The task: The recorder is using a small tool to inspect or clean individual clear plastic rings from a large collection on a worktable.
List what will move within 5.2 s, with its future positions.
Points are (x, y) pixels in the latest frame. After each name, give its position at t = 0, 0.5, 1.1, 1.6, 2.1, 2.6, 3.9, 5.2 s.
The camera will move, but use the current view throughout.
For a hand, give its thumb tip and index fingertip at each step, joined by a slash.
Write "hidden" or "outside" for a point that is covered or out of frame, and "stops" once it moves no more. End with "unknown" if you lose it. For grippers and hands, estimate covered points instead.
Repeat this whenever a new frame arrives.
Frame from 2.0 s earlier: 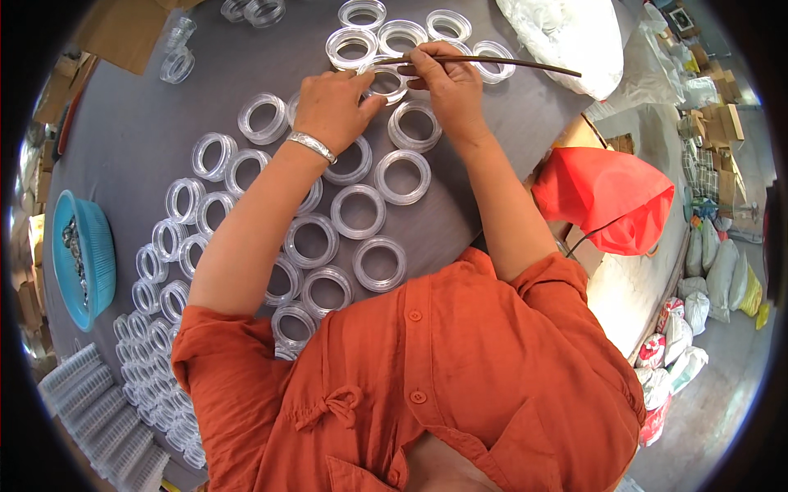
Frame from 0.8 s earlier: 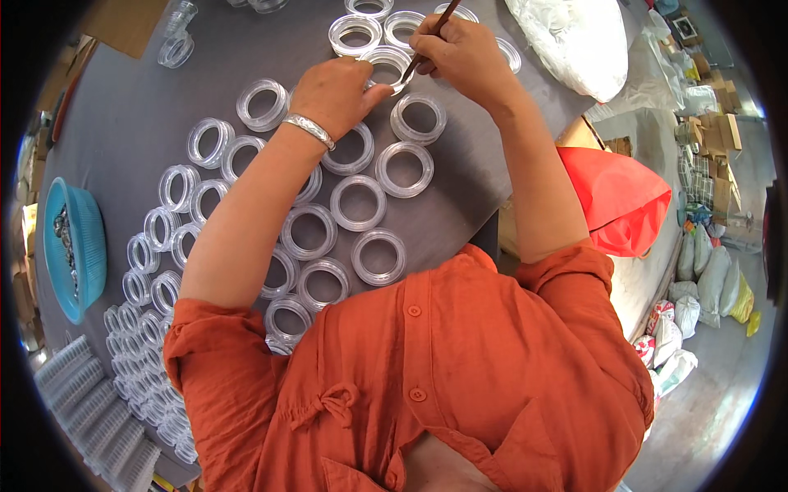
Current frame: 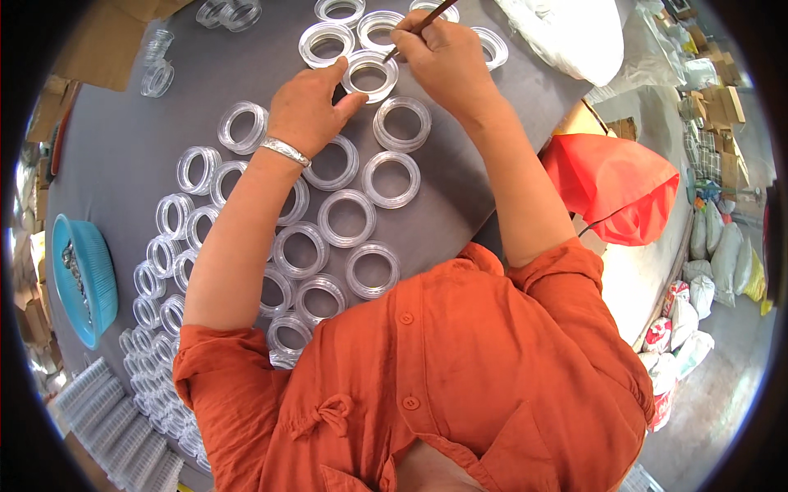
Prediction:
long thin brown stick tool: (433, 15) (450, 9) (507, 47) (541, 88) (474, 50) (467, 23) (371, 8) outside
clear plastic ring: (371, 75) (373, 73) (376, 75) (377, 85) (367, 114) stops
clear plastic ring: (326, 46) (326, 46) (326, 46) (326, 46) (312, 47) (326, 67) (324, 64) (321, 71)
left hand: (363, 96)/(345, 60) (366, 94)/(349, 58) (365, 96)/(353, 59) (373, 69)/(365, 82) (316, 70)/(321, 62) (332, 84)/(321, 67) (343, 80)/(322, 53) (344, 79)/(317, 60)
right hand: (402, 35)/(402, 39) (394, 32)/(390, 34) (440, 39)/(432, 41) (491, 73)/(480, 72) (408, 59)/(403, 62) (392, 32)/(387, 33) (338, 37)/(337, 41) (342, 39)/(348, 42)

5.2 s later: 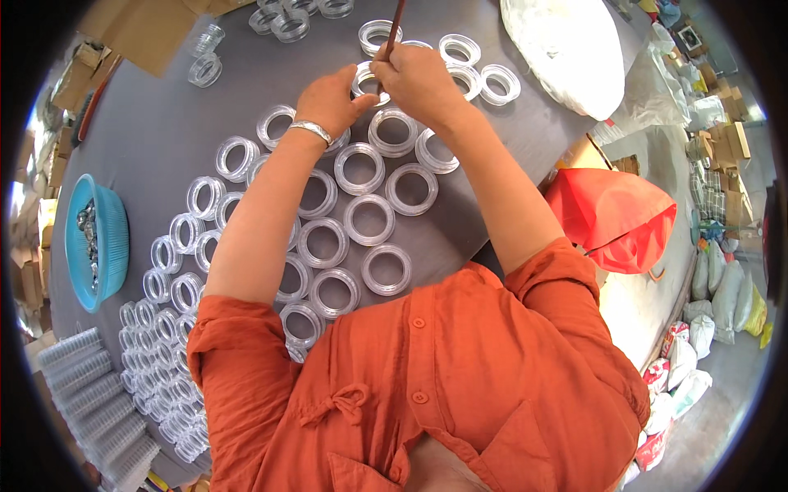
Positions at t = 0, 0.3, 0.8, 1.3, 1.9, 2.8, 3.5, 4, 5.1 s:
long thin brown stick tool: (396, 20) (516, 70) (524, 95) (534, 96) (515, 87) (435, 30) (430, 19) (460, 26) (557, 122)
clear plastic ring: (371, 84) (373, 81) (355, 76) (311, 88) stops
clear plastic ring: (416, 54) (416, 54) (416, 54) (414, 61) (390, 79) (394, 74) (394, 74) (396, 74) (394, 64)
left hand: (377, 99)/(354, 79) (375, 101)/(360, 68) (336, 70)/(336, 72) (396, 76)/(398, 57) (380, 100)/(373, 88) (400, 92)/(375, 86) (399, 93)/(376, 61) (397, 91)/(377, 63) (378, 55)/(370, 49)
right hand: (381, 63)/(384, 66) (459, 61)/(450, 63) (481, 83)/(474, 84) (493, 80)/(484, 80) (470, 74)/(460, 75) (414, 47)/(419, 50) (411, 44)/(417, 45) (422, 43)/(423, 47) (512, 102)/(503, 100)

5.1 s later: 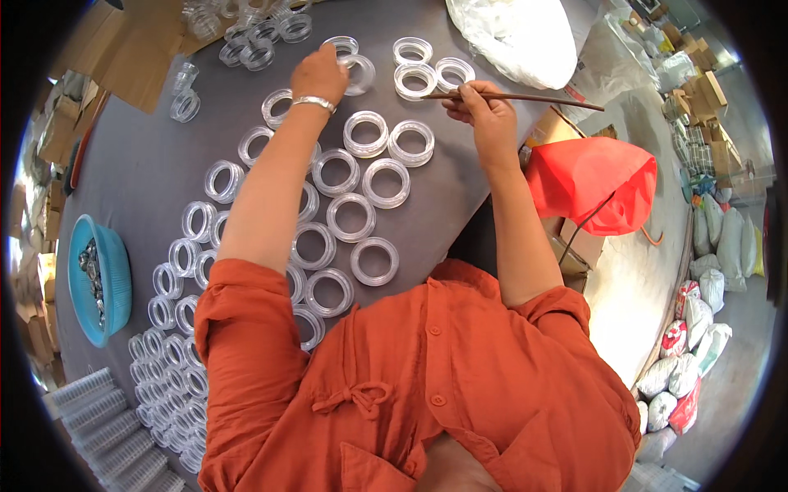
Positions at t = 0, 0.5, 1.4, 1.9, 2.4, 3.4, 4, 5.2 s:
long thin brown stick tool: (512, 97) (494, 76) (490, 85) (479, 75) (476, 74) (447, 64) (444, 50) (530, 112)
clear plastic ring: (355, 75) (339, 103) (329, 102) stops
clear plastic ring: (415, 81) (415, 81) (403, 101) (404, 99) (403, 98) (403, 97) (402, 97) (399, 80)
left hand: (339, 69)/(331, 65) (341, 115)/(342, 107) (404, 116)/(395, 95) (406, 114)/(391, 98) (409, 113)/(390, 100) (406, 114)/(390, 82) (403, 117)/(384, 82) (391, 75)/(390, 67)
right hand: (466, 87)/(458, 87) (444, 76)/(440, 77) (434, 78)/(431, 80) (423, 79)/(425, 78) (415, 79)/(416, 75) (420, 78)/(416, 84) (426, 70)/(422, 77) (488, 97)/(480, 98)

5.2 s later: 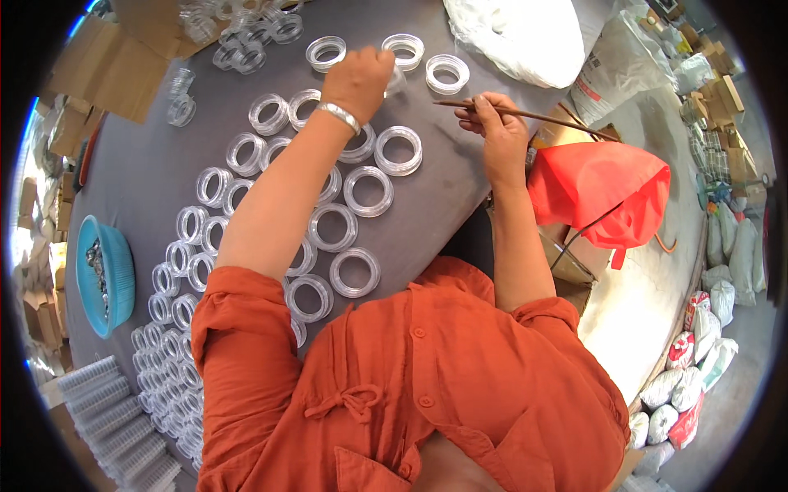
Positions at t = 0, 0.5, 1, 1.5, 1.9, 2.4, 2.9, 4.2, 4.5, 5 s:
long thin brown stick tool: (527, 114) (515, 109) (473, 53) (402, 23) (406, 34) (398, 26) (432, 25) (531, 90) (504, 66) (445, 24)
clear plastic ring: (326, 53) (326, 53) (364, 82) (363, 81) (362, 80) (363, 80) (364, 80) (323, 76) stops
clear plastic ring: (403, 52) (403, 52) (403, 52) (403, 52) (403, 52) (403, 52) (403, 52) (403, 58) (392, 73) (390, 73)
clear plastic ring: (388, 81) (395, 115) stops
left hand: (380, 76)/(379, 68) (363, 81)/(355, 73) (365, 101)/(355, 76) (370, 98)/(354, 84) (368, 96)/(352, 73) (368, 99)/(349, 71) (369, 96)/(349, 76) (402, 74)/(398, 68) (387, 90)/(380, 74) (396, 92)/(380, 77)
right hand: (481, 98)/(473, 99) (472, 95)/(464, 96) (415, 54)/(410, 55) (372, 52)/(376, 50) (370, 60)/(368, 65) (375, 56)/(380, 59) (391, 58)/(389, 64) (486, 73)/(477, 73) (453, 53)/(446, 55) (401, 46)/(403, 45)

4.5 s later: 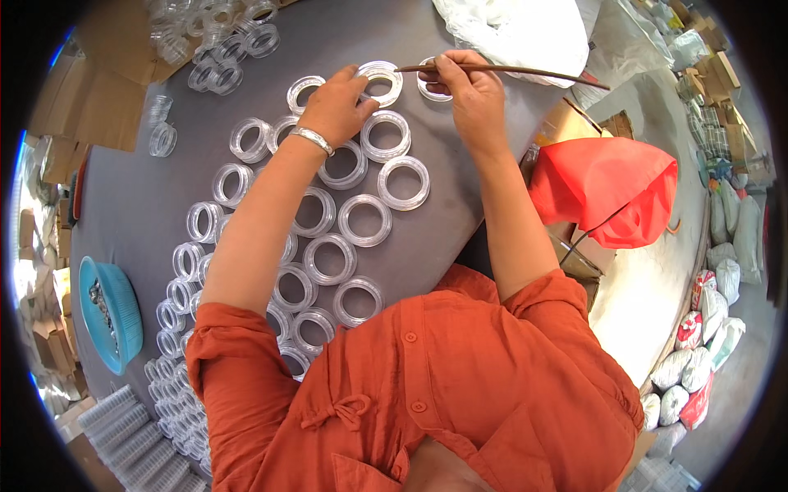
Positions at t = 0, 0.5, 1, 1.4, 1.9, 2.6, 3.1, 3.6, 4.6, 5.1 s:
long thin brown stick tool: (502, 69) (433, 25) (422, 37) (422, 22) (434, 25) (544, 130) (545, 134) (553, 125) (471, 52) (460, 36)
clear plastic ring: (378, 84) (375, 84) (376, 85) (380, 82) (379, 84) (391, 76) (364, 94) (338, 113) stops
clear plastic ring: (437, 79) (437, 79) (437, 79) (437, 79) (437, 79) (437, 79) (437, 79) (418, 92) stops
left hand: (375, 101)/(365, 83) (384, 103)/(366, 86) (385, 101)/(364, 81) (385, 100)/(360, 67) (389, 100)/(362, 67) (384, 77)/(373, 84) (390, 83)/(381, 65) (417, 110)/(405, 86) (423, 111)/(402, 83) (422, 110)/(395, 89)
right hand: (444, 59)/(436, 60) (385, 54)/(388, 51) (391, 59)/(387, 67) (391, 48)/(391, 50) (390, 49)/(386, 52) (499, 114)/(490, 116) (505, 118)/(496, 118) (512, 106)/(503, 106) (438, 66)/(433, 73) (439, 57)/(440, 56)

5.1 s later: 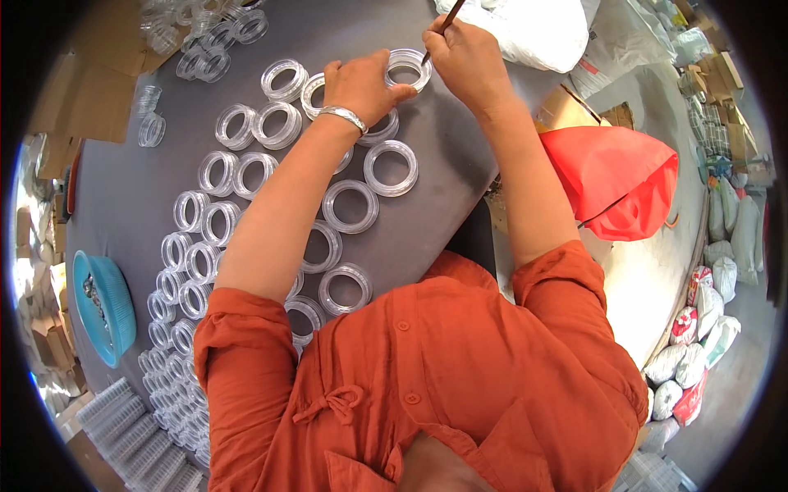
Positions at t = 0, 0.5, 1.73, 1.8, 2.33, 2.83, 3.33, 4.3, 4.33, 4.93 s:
long thin brown stick tool: (451, 16) outside (446, 29) (446, 29) (446, 29) (446, 29) (446, 29) (446, 29) (446, 29) hidden
clear plastic ring: (406, 71) (401, 75) (394, 66) (394, 66) (382, 67) (372, 84) (372, 84) (372, 84) (372, 84) hidden
left hand: (410, 93)/(384, 72) (408, 93)/(389, 59) (263, 314)/(247, 286) (257, 337)/(241, 313) (273, 403)/(262, 388) (310, 405)/(301, 399) (312, 392)/(298, 388) (338, 389)/(326, 388) (340, 389)/(327, 388) (233, 468)/(233, 465)
right hand: (428, 38)/(429, 37) (399, 26)/(401, 31) (406, 82)/(400, 70) (404, 83)/(397, 71) (402, 53)/(403, 52) (404, 140)/(406, 112) (351, 294)/(333, 289) (370, 118)/(373, 87) (346, 117)/(350, 88) (184, 391)/(167, 375)

